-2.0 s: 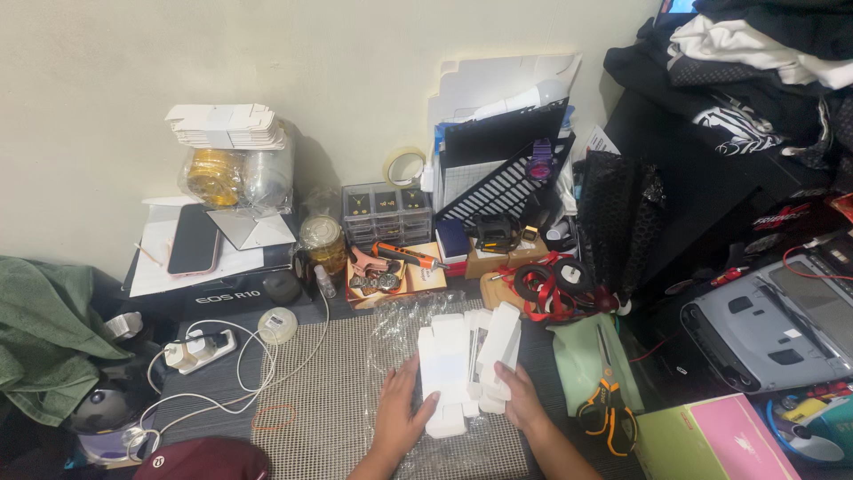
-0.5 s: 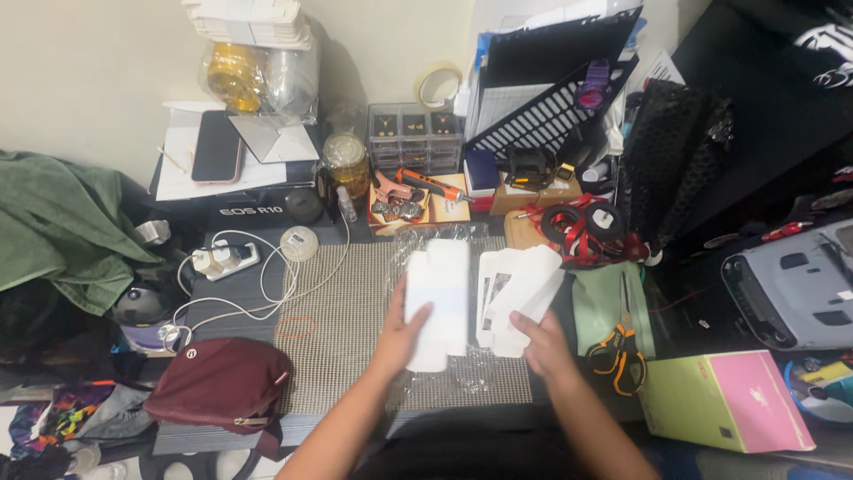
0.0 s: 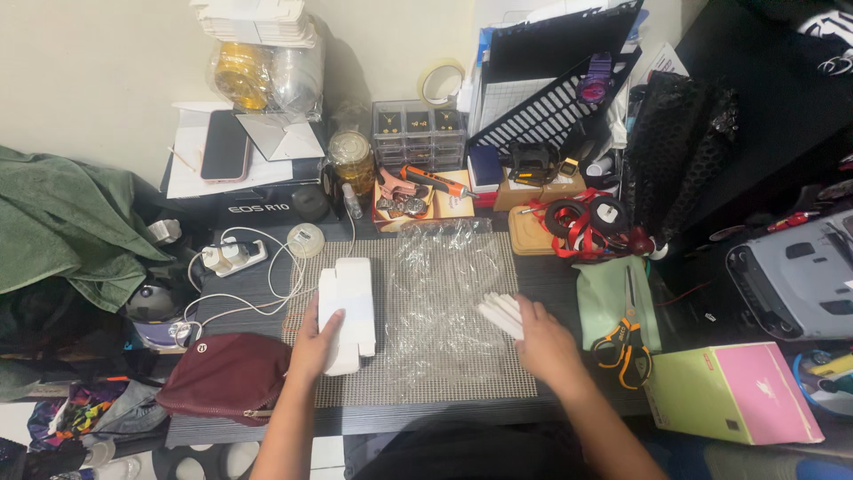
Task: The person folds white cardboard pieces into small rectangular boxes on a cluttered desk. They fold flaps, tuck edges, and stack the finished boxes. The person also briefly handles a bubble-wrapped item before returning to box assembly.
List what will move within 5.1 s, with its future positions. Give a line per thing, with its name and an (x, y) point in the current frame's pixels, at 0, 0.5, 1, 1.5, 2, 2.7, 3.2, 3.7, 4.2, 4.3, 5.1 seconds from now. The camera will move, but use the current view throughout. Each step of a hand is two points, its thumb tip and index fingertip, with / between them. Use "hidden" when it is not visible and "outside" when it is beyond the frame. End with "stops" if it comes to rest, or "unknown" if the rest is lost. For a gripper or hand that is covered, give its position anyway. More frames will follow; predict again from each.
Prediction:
loose bunch of flat white boxes: (503, 315) (502, 310) (552, 305) (511, 368) (461, 287) (435, 274) (452, 286) (459, 319) (471, 321) (471, 320) (457, 324)
clear plastic bag: (446, 304) (444, 300) (450, 285) (473, 290) (476, 317) (483, 332) (493, 346) (468, 304) (458, 296) (455, 296) (456, 303)
left hand: (343, 311)/(322, 285) (434, 390)/(443, 355) (431, 326)/(433, 317) (479, 340)/(481, 329) (518, 381)/(521, 370) (465, 360)/(464, 304) (441, 350)/(459, 345) (412, 312)/(419, 308) (465, 335)/(466, 299) (461, 330)/(463, 296) (439, 343)/(438, 298)
right hand: (516, 341)/(519, 292) (510, 331)/(521, 291) (549, 309)/(560, 277) (493, 350)/(494, 330) (460, 305)/(479, 267) (481, 371)/(482, 322) (587, 322)/(576, 284) (517, 314)/(504, 322) (504, 296)/(507, 314) (504, 290)/(512, 288) (477, 345)/(468, 299)

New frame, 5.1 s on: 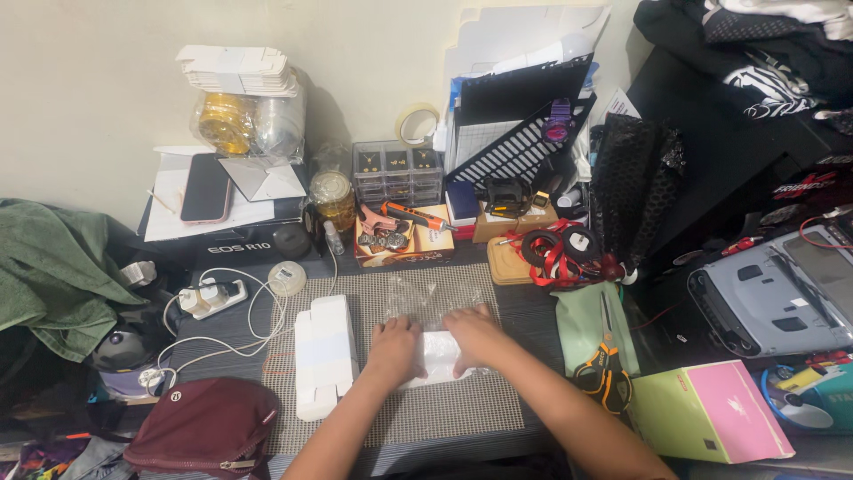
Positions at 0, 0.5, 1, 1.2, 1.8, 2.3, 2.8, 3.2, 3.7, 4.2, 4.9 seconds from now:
banded stack of flat white boxes: (324, 355) (324, 355) (324, 355) (324, 355) (324, 355) (324, 355) (341, 346) (434, 359) (438, 373) (437, 388) (441, 389)
loose bunch of flat white boxes: (439, 357) (451, 382) (460, 363) (531, 329) (536, 315) (530, 321) (533, 328) stops
clear plastic bag: (437, 336) (451, 378) (460, 362) (531, 329) (534, 313) (530, 318) (533, 326) (534, 337) stops
left hand: (421, 377)/(419, 331) (420, 394)/(428, 369) (430, 366)/(413, 322) (485, 359)/(486, 312) (530, 379)/(528, 332) (413, 344)/(401, 310) (358, 368)/(304, 311) (422, 399)/(420, 320) (417, 410)/(419, 340) (426, 429)/(422, 352) (434, 425)/(437, 354)
right hand: (459, 378)/(448, 332) (470, 400)/(460, 364) (500, 386)/(497, 366) (535, 360)/(555, 327) (519, 338)/(527, 302) (501, 336)/(516, 298) (486, 340)/(499, 300) (450, 372)/(453, 319) (449, 413)/(448, 336) (455, 431)/(449, 351) (454, 417)/(451, 352)

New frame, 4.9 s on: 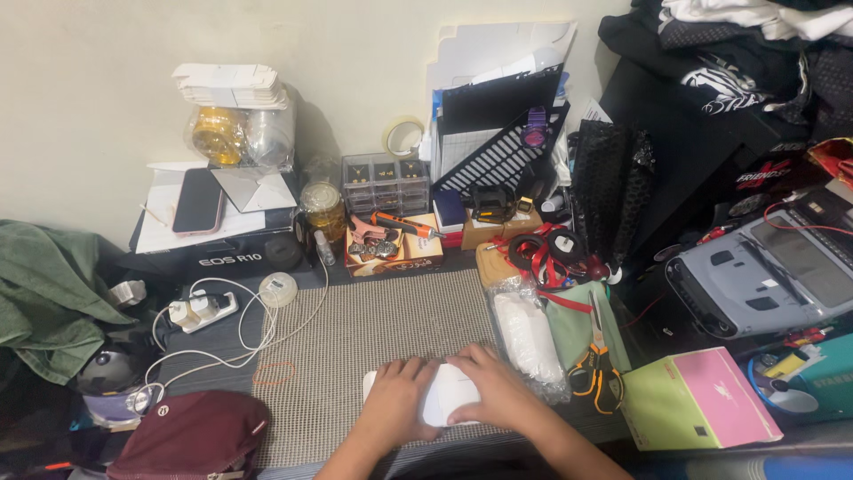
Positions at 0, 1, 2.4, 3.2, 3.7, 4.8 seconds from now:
banded stack of flat white boxes: (440, 397) (436, 396) (431, 371) (434, 385) (433, 391) (432, 393)
left hand: (434, 433)/(435, 362) (438, 434)/(434, 364) (423, 414)/(429, 367) (431, 425)/(421, 353) stops
right hand: (454, 424)/(448, 360) (449, 381)/(453, 366) (461, 401)/(455, 373) (459, 395)/(457, 356) (457, 401)/(458, 362) (452, 388)/(461, 362)

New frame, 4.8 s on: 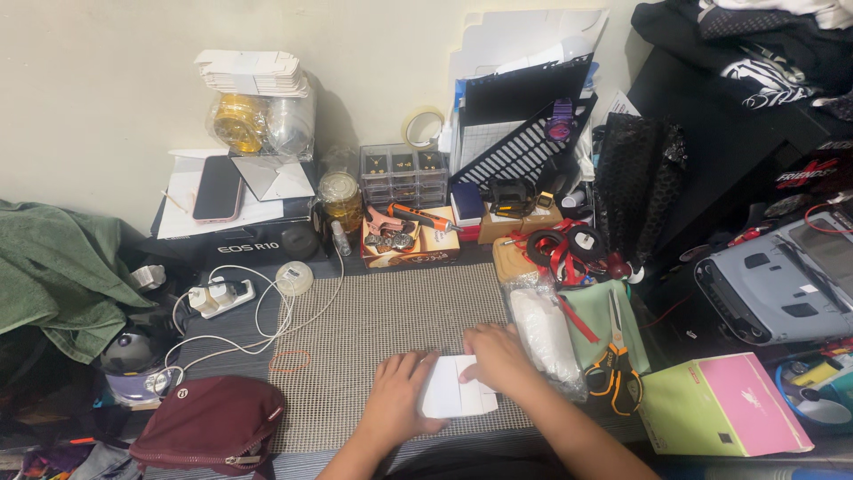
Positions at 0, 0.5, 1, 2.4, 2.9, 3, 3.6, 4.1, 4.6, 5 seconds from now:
banded stack of flat white boxes: (444, 387) (434, 385) (431, 384) (440, 412) stops
single white cardboard box: hidden (466, 380) (502, 375) (448, 331) (450, 336) (450, 339) (459, 344) (447, 342) (455, 358) (459, 351)
left hand: (441, 423)/(434, 353) (438, 423)/(432, 349) (437, 419)/(427, 350) (443, 345)/(436, 314) (472, 387)/(444, 303) (471, 389)/(445, 302) (455, 364)/(459, 360) (435, 349)/(435, 341) (439, 353)/(423, 345) (447, 364)/(427, 334)
right hand: (463, 381)/(473, 356) (467, 356)/(479, 353) (520, 351)/(531, 349) (475, 345)/(478, 302) (456, 370)/(470, 295) (455, 374)/(466, 297) (463, 351)/(460, 323) (465, 361)/(458, 341) (478, 348)/(483, 347) (483, 342)/(486, 336)

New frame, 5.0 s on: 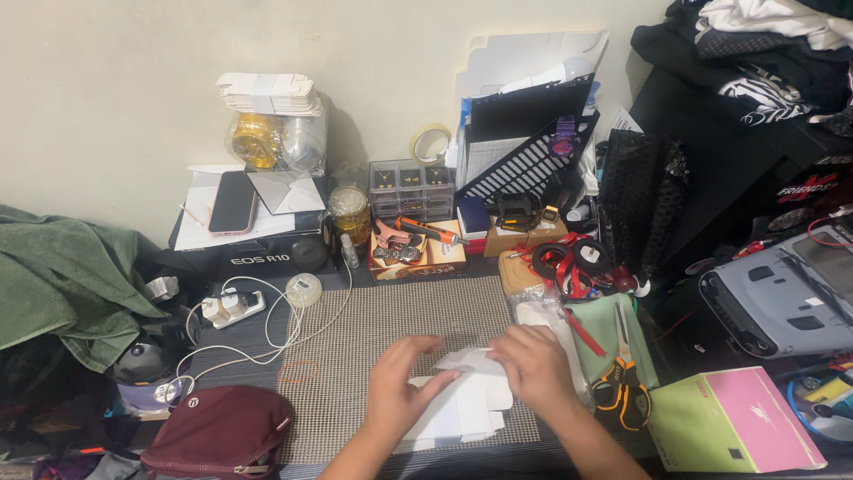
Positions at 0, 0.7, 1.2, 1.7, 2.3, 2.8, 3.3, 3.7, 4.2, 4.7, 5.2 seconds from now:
single white cardboard box: (468, 364) (468, 372) (477, 397) (477, 375) (460, 384) (457, 373) (451, 334) (447, 355) (460, 366) (464, 367) (469, 371)
left hand: (456, 377)/(436, 347) (440, 363)/(438, 363) (459, 423)/(461, 415) (469, 410)/(457, 357) (442, 378)/(434, 379) (434, 374)/(416, 352) (455, 379)/(449, 355) (465, 400)/(447, 341) (479, 404)/(449, 337) (477, 407)/(453, 352) (481, 411)/(460, 359)
right hand: (492, 355)/(495, 350) (493, 359)/(496, 360) (507, 369)/(483, 354) (497, 358)/(497, 353) (474, 371)/(482, 366) (502, 359)/(509, 358) (483, 360)/(488, 322) (464, 401)/(464, 342) (475, 403)/(471, 384) (487, 383)/(488, 369) (498, 393)/(497, 385)

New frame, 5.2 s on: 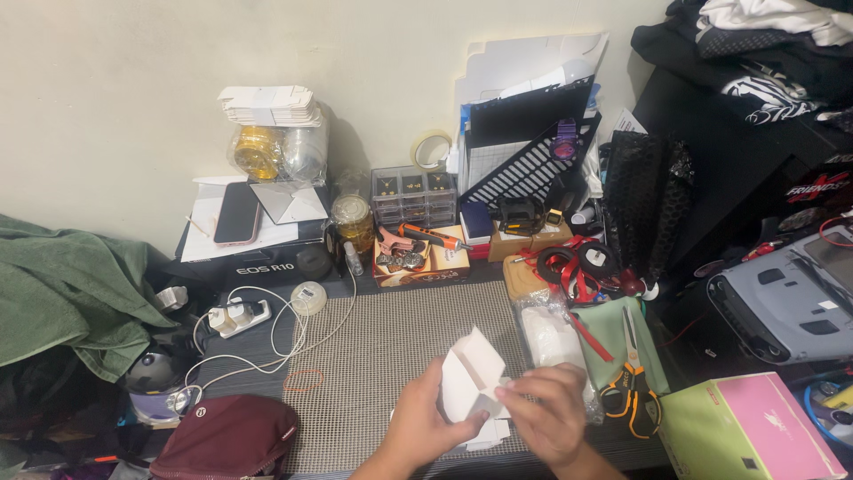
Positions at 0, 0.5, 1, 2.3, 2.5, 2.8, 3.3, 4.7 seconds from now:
single white cardboard box: (472, 376) (475, 380) (491, 364) (483, 380) (485, 389) (479, 412) (465, 408) (473, 396)
left hand: (484, 417)/(463, 364) (466, 406)/(453, 351) (488, 417)/(461, 341) (486, 407)/(460, 342) (491, 424)/(463, 347) (484, 445)/(505, 405) (475, 424)/(489, 386) (489, 450)/(472, 368)
right hand: (501, 398)/(499, 391) (494, 396)/(490, 376) (500, 372)/(503, 367) (480, 396)/(486, 372) (492, 384)/(489, 373) (490, 380)/(484, 371) (496, 398)/(484, 380) (501, 394)/(487, 386)

